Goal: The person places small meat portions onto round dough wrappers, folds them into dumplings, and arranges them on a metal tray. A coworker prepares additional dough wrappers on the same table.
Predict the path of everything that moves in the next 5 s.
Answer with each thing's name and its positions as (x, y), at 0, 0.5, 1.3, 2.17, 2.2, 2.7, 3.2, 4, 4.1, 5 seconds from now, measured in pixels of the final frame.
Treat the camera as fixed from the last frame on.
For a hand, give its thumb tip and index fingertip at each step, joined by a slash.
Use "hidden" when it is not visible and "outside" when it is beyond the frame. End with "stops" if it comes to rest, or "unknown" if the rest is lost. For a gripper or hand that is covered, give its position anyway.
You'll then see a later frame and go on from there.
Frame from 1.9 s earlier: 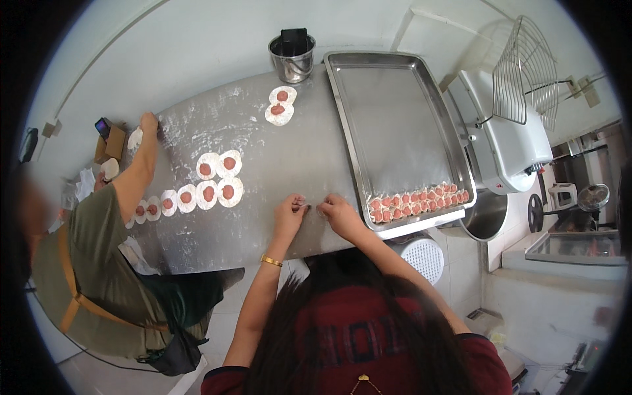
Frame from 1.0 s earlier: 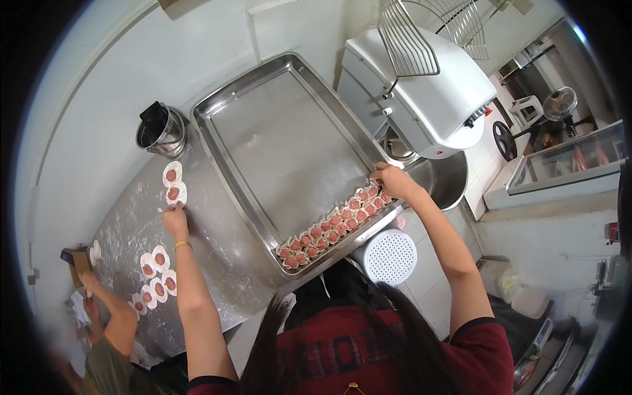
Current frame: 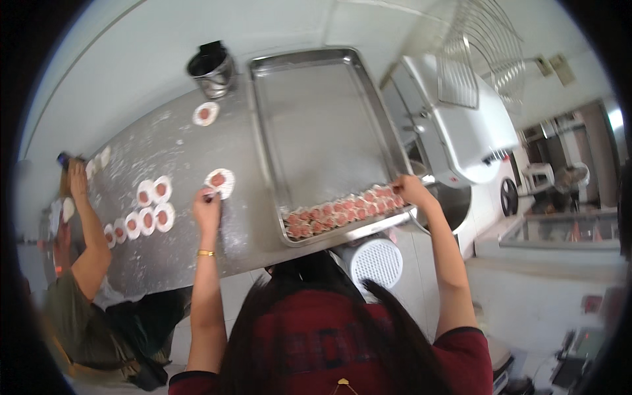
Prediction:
dough wrapper with meat filling: (219, 182) (222, 181) (226, 223) (230, 231) (230, 231) (237, 229) (244, 233) (247, 233) (247, 233) (249, 228)
left hand: (215, 193)/(210, 192) (220, 183)/(217, 183) (221, 225)/(221, 210) (230, 235)/(230, 229) (229, 235)/(230, 229) (237, 236)/(234, 233) (254, 237)/(244, 228) (255, 239)/(246, 232) (253, 237)/(244, 230) (252, 235)/(245, 225)
right hand: (397, 191)/(394, 186) (378, 177)/(364, 162) (246, 212)/(244, 211) (245, 229)/(243, 221) (244, 229)/(242, 221) (255, 229)/(250, 217) (261, 229)/(249, 220) (262, 230)/(251, 225) (263, 230)/(253, 226) (262, 225)/(253, 218)

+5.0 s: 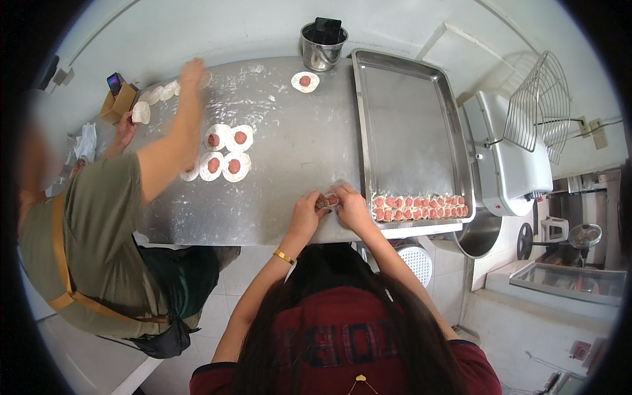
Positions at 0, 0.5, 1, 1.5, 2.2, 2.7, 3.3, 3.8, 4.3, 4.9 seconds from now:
dough wrapper with meat filling: (329, 201) (326, 200) (432, 176) (462, 197) (463, 199) stops
left hand: (326, 209)/(323, 198) (322, 206)/(320, 198) (319, 207)/(319, 200) (351, 205)/(345, 193) (354, 211)/(350, 202) (357, 211)/(352, 202) (354, 208)/(351, 197) (355, 206)/(351, 202) (374, 213)/(374, 180) (290, 102)/(287, 103)
right hand: (339, 202)/(332, 193) (337, 203)/(327, 196) (425, 184)/(424, 171) (458, 199)/(455, 196) (457, 205)/(453, 196) (457, 203)/(456, 199) (451, 199)/(448, 195) (456, 197)/(449, 188) (473, 199)/(468, 187) (442, 213)/(436, 200)

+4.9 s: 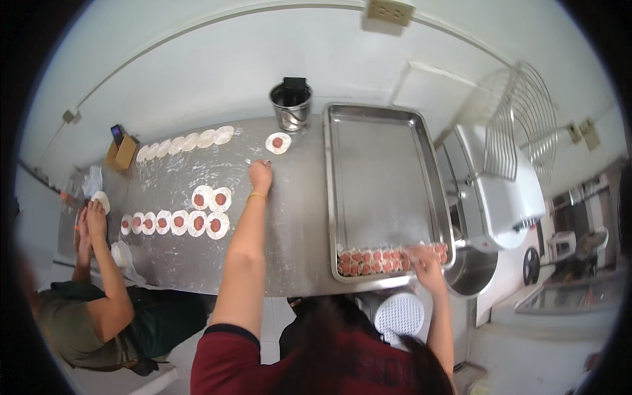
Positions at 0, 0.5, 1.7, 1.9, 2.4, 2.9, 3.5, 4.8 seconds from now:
dough wrapper with meat filling: (278, 143) (269, 152) (287, 244) (285, 242) (290, 255) (296, 258) (293, 258) (338, 226)
left hand: (268, 162)/(266, 163) (268, 153)/(268, 153) (282, 249)/(282, 243) (283, 251)/(281, 245) (286, 262)/(284, 257) (297, 263)/(293, 256) (297, 265)/(290, 257) (307, 266)/(306, 264)
right hand: (415, 262)/(408, 250) (431, 278)/(425, 266) (297, 247)/(296, 242) (295, 248)/(294, 241) (300, 257)/(294, 246) (307, 257)/(301, 252) (305, 258)/(301, 254) (343, 235)/(334, 225)

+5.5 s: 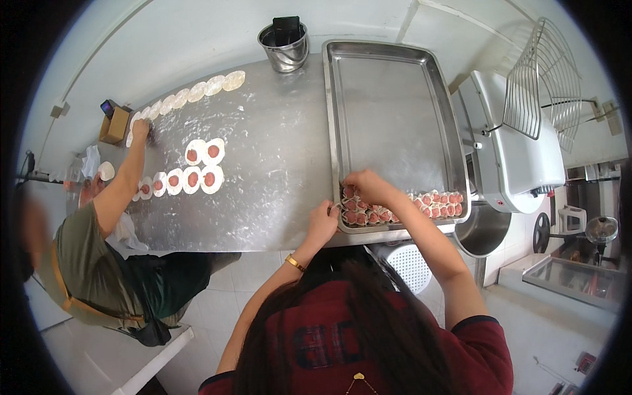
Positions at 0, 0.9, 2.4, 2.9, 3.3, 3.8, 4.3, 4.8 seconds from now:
left hand: (335, 207)/(333, 207) (334, 213)/(333, 215) (207, 184)/(204, 186) (205, 187)/(205, 190) (208, 193)/(205, 196) (204, 195)/(197, 198) (205, 195)/(198, 199) (207, 197)/(203, 198)
right hand: (358, 192)/(348, 188) (455, 159)/(461, 155) (302, 220)/(294, 213) (429, 214)/(421, 174) (437, 228)/(423, 189) (449, 226)/(435, 190) (456, 225)/(443, 190) (458, 214)/(452, 185)

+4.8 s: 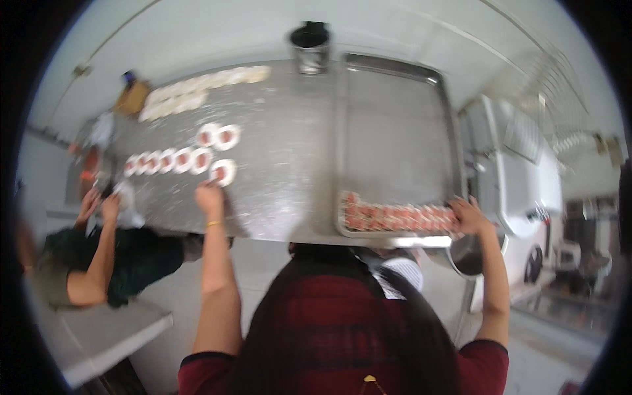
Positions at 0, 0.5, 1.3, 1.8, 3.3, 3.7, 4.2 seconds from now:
dough wrapper with meat filling: (222, 173) (223, 173) (283, 190) (286, 193) (302, 209) stops
left hand: (211, 182)/(207, 183) (215, 179)/(211, 180) (270, 196)/(274, 187) (281, 199)/(281, 194) (301, 217)/(295, 207) stops
right hand: (454, 230)/(451, 202) (378, 203)/(372, 171) (297, 187)/(295, 185) (296, 197)/(296, 190) (310, 207)/(306, 202) stops

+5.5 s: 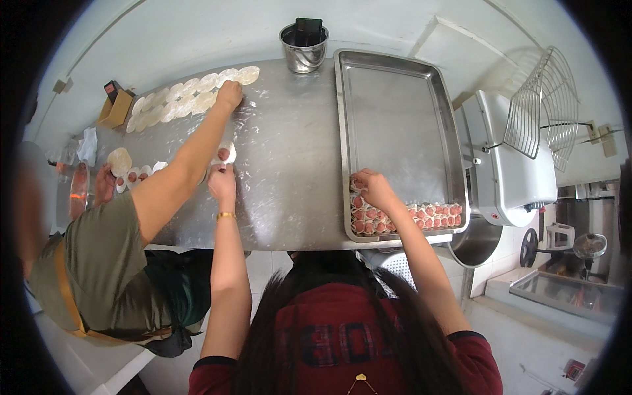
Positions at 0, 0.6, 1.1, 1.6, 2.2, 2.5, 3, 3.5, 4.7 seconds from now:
dough wrapper with meat filling: (224, 154) (240, 184) (253, 187) (284, 206) (286, 202) (291, 205) (296, 212) (299, 211) (298, 203)
left hand: (229, 165)/(223, 168) (230, 194)/(224, 190) (238, 188)/(246, 181) (276, 208)/(279, 198) (284, 208)/(281, 203) (288, 212)/(284, 205) (300, 215)/(294, 207) (306, 215)/(296, 209) (280, 202)/(278, 197)
right hand: (363, 189)/(354, 178) (370, 193)/(354, 181) (316, 186)/(312, 172) (300, 204)/(296, 197) (300, 205)/(298, 196) (306, 208)/(302, 194) (308, 206)/(300, 198) (316, 209)/(306, 200) (308, 208)/(299, 197)

